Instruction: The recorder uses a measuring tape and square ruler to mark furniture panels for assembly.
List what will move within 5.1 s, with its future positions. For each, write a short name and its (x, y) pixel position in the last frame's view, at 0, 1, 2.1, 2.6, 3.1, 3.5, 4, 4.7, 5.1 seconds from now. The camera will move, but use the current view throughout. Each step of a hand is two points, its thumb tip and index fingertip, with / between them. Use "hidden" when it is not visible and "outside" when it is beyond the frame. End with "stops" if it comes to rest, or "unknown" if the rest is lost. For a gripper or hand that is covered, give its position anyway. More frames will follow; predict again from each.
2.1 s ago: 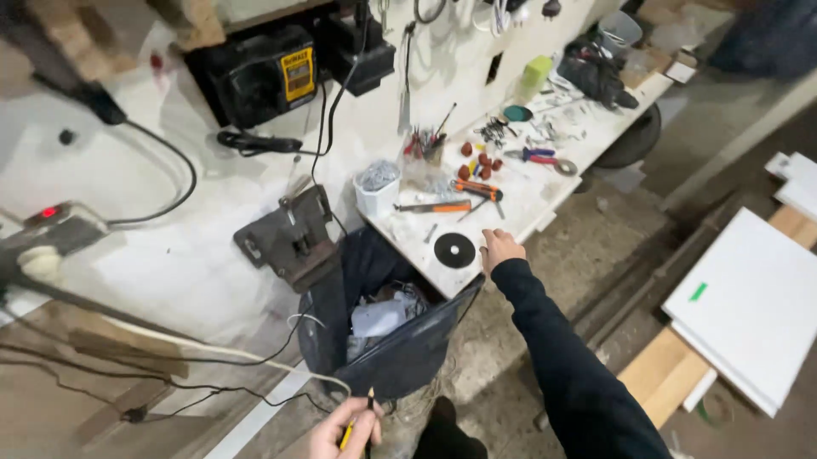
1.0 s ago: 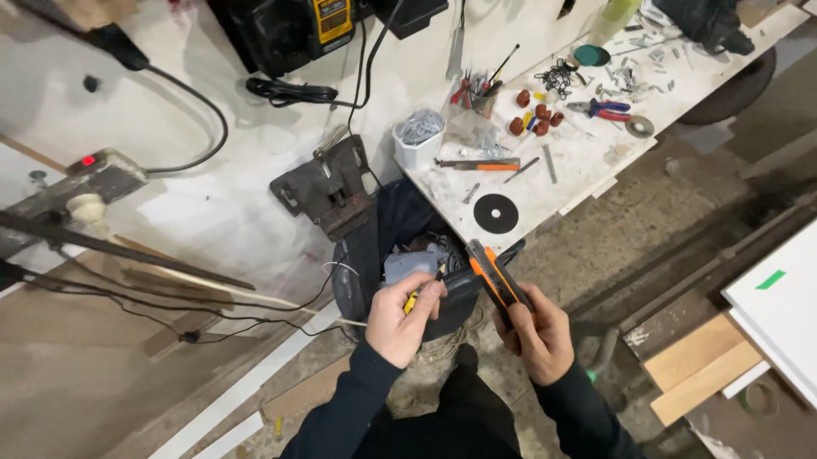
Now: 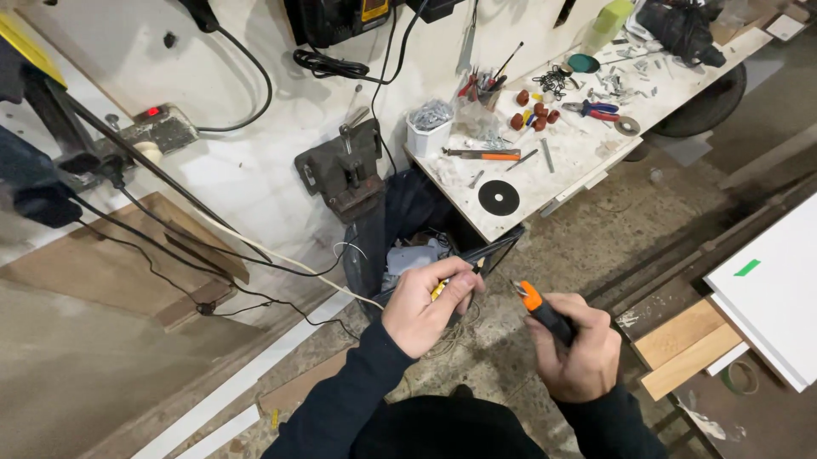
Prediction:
orange and black utility knife: (546, 314) (526, 295) (516, 303) (554, 300) (514, 301) (635, 252) (508, 305) (529, 313) (515, 311)
black pencil with green end: (468, 274) hidden hidden (464, 281) (455, 289) (447, 296) hidden hidden hidden
yellow tape measure: (439, 291) (439, 303) (435, 305) (430, 307) (433, 311) (414, 319) (429, 311) (432, 314) hidden
left hand: (471, 275)/(476, 289) (475, 280)/(475, 262) (467, 285)/(468, 273) (465, 289)/(468, 278) (466, 288)/(468, 279) (452, 292)/(454, 280) (459, 292)/(462, 288) (460, 299)/(470, 290) (464, 298)/(468, 299)
right hand: (533, 317)/(565, 304) (519, 307)/(523, 263) (512, 319)/(512, 269) (553, 302)/(562, 259) (512, 312)/(512, 271) (634, 250)/(654, 213) (507, 319)/(503, 273) (523, 321)/(529, 278) (513, 317)/(512, 280)

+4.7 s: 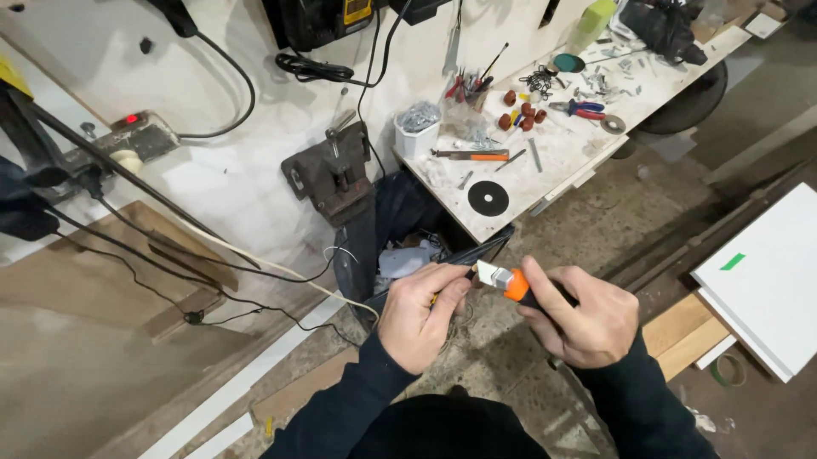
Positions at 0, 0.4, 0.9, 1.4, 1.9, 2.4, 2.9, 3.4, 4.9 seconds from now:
orange and black utility knife: (527, 291) (514, 290) (513, 304) (630, 214) (511, 302) (521, 291) (502, 283) (524, 283) (506, 285)
black pencil with green end: hidden hidden (454, 290) (458, 301) (449, 327) (452, 278) (449, 277) (446, 276) hidden
left hand: (460, 283)/(469, 275) (464, 282)/(467, 284) (454, 284)/(466, 286) (456, 296)/(464, 307) (462, 291)/(477, 302) (455, 278)/(462, 283) (457, 277)/(459, 271) (456, 278)/(449, 266) (465, 287)/(458, 271)
right hand: (523, 304)/(526, 260) (513, 301)/(510, 263) (517, 319)/(514, 271) (600, 235)/(615, 195) (514, 319)/(507, 276) (526, 303)/(521, 261) (508, 297)/(498, 258) (527, 296)/(521, 254) (506, 296)/(501, 261)

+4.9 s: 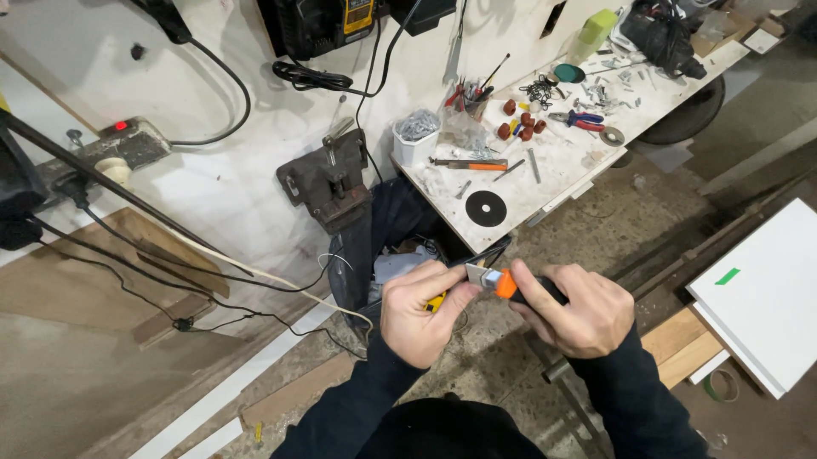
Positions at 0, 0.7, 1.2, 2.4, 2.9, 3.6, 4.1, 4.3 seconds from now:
orange and black utility knife: (517, 288) (518, 294) (556, 268) (449, 180) (449, 180) (449, 180) hidden hidden
black pencil with green end: hidden hidden (468, 280) (373, 350) (492, 342) outside outside outside
yellow tape measure: (435, 302) (439, 304) (435, 306) (361, 378) (468, 348) outside outside outside
left hand: (475, 286)/(468, 270) (475, 287)/(470, 269) (477, 288)/(469, 270) (384, 349)/(373, 337) (500, 337)/(501, 332) outside outside outside
right hand: (514, 298)/(513, 262) (516, 311)/(514, 269) (555, 272)/(567, 231) (469, 184)/(480, 176) (494, 370)/(521, 331) outside outside outside

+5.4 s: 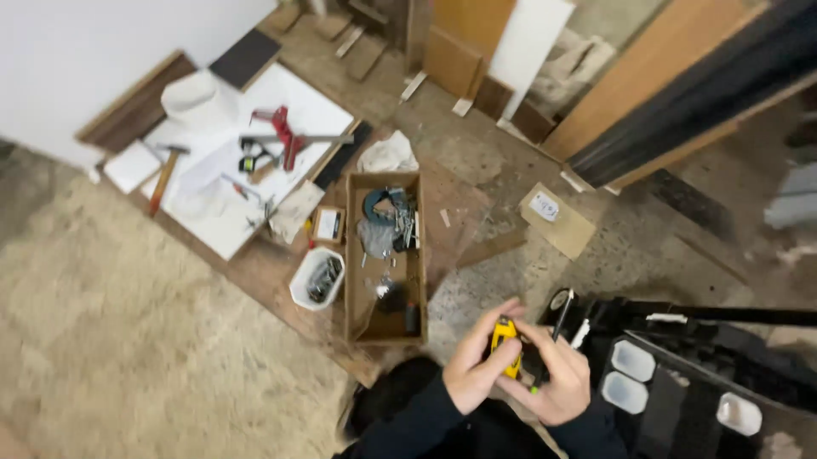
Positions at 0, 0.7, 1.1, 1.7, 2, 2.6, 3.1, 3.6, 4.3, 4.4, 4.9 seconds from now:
black pencil with green end: (551, 342) (592, 55) outside outside outside outside outside outside outside outside outside
yellow tape measure: (506, 347) (537, 78) outside outside outside outside outside outside outside outside outside
left hand: (514, 344)/(515, 302) (578, 73)/(560, 60) outside outside outside outside outside outside outside outside outside
right hand: (498, 370)/(519, 321) (583, 84)/(572, 72) outside outside outside outside outside outside outside outside outside

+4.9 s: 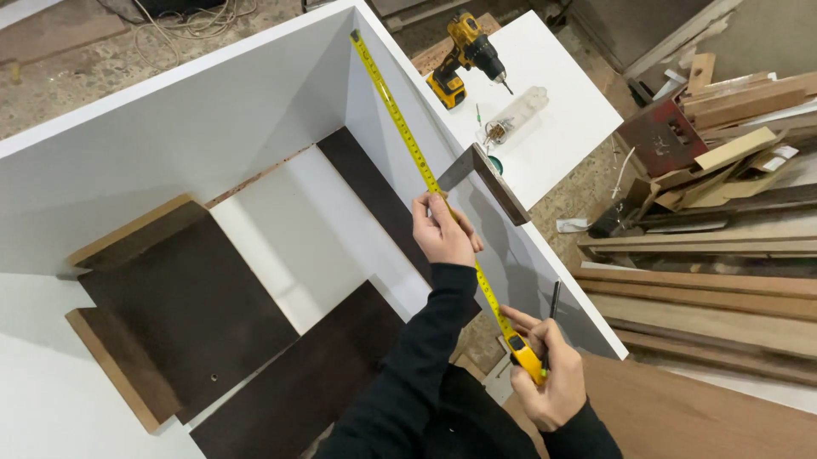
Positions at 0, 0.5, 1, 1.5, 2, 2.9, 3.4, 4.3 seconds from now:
black pencil with green end: (551, 325) (616, 374) (640, 389) (632, 375) (643, 387) (532, 300) (520, 294) (525, 284)
yellow tape measure: (526, 358) (583, 389) (601, 399) (594, 383) (578, 383) (573, 391) (529, 258) (599, 371)
left hand: (435, 196)/(448, 200) (439, 180)/(450, 185) (497, 220)/(500, 223) (541, 277)/(551, 291) (541, 274)/(554, 285) (540, 270)/(546, 283) (536, 269)/(539, 278) (544, 285)/(540, 280)
right hand: (519, 362)/(536, 353) (569, 377)/(581, 380) (597, 383)/(601, 407) (580, 365)/(593, 379) (568, 368)/(597, 379) (523, 294)/(520, 275) (513, 286)/(518, 274) (520, 282)/(524, 265)

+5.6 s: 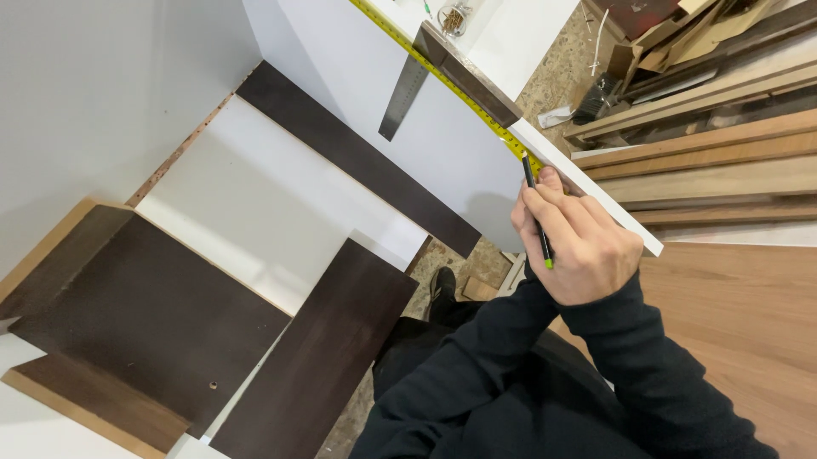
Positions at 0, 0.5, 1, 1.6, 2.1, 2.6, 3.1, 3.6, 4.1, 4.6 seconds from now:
left hand: (510, 225)/(520, 221) (485, 229)/(496, 222) (477, 226)/(489, 217) (540, 206)/(556, 191) (533, 180)/(549, 193) (540, 177)/(553, 194) (535, 178)/(551, 195) (541, 175)/(556, 195) stops
right hand: (528, 215)/(528, 185) (528, 213)/(527, 185) (528, 213)/(529, 186) (526, 200)/(528, 186) (528, 197)/(533, 181) (527, 192)/(529, 179) stops

